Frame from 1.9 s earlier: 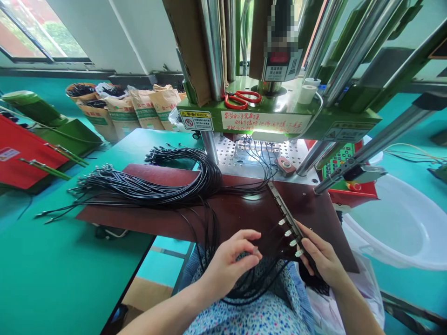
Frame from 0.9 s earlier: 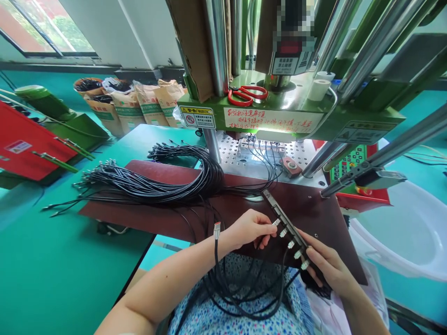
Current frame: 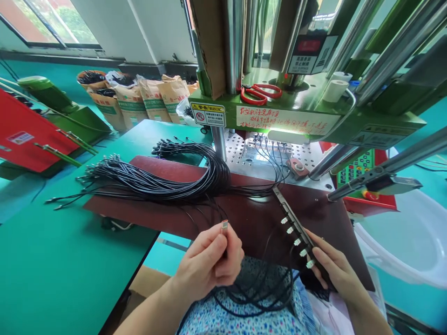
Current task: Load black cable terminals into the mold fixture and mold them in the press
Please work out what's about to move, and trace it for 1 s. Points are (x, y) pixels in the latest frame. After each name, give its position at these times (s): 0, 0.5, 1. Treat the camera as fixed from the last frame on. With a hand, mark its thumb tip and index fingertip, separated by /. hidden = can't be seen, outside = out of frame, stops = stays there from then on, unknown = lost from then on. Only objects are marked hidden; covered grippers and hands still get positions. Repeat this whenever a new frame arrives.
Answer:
small bunch of black cables: (262, 296) (258, 295) (252, 295)
black cable with metal plug: (223, 302) (235, 275) (234, 278)
left hand: (230, 232)/(230, 256) (278, 219)/(268, 229) (279, 213)/(272, 222)

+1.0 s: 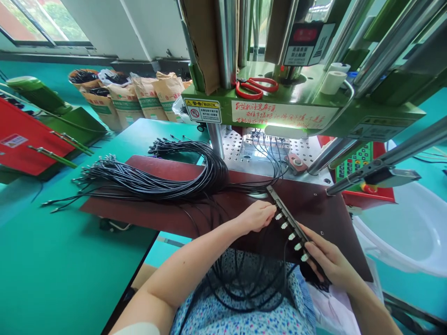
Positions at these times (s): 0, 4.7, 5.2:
metal fixture bar: (293, 226) (313, 215) (313, 215)
metal fixture bar: hidden (295, 169) (305, 186)
small bunch of black cables: (249, 185) (186, 153) hidden
small bunch of black cables: (251, 290) hidden (263, 256)
left hand: (277, 209)/(271, 218) (149, 130)/(151, 140) unknown
right hand: (305, 242)/(294, 224) (325, 170)/(320, 174) (329, 205)/(330, 199)

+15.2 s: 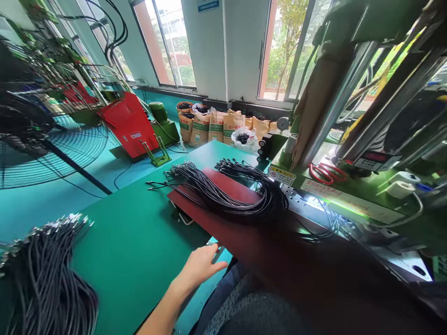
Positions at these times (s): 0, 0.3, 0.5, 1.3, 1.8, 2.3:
left hand: (226, 260)/(225, 250) (225, 223)/(223, 207) (235, 216)/(236, 200) (237, 209)/(230, 203) (234, 207)/(229, 203) (234, 217)/(236, 203)

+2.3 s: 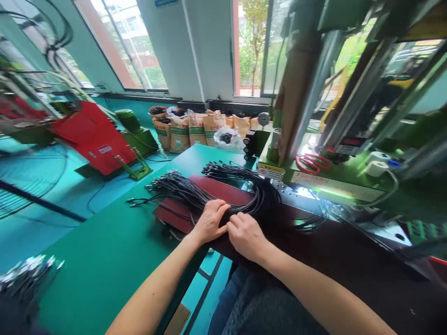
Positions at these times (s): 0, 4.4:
large bundle of black cables: (229, 211) (247, 220)
left hand: (230, 221)/(231, 207) (181, 174)/(187, 168)

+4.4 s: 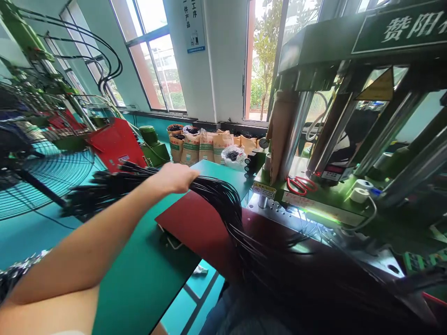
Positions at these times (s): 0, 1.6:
large bundle of black cables: (237, 233) (237, 253)

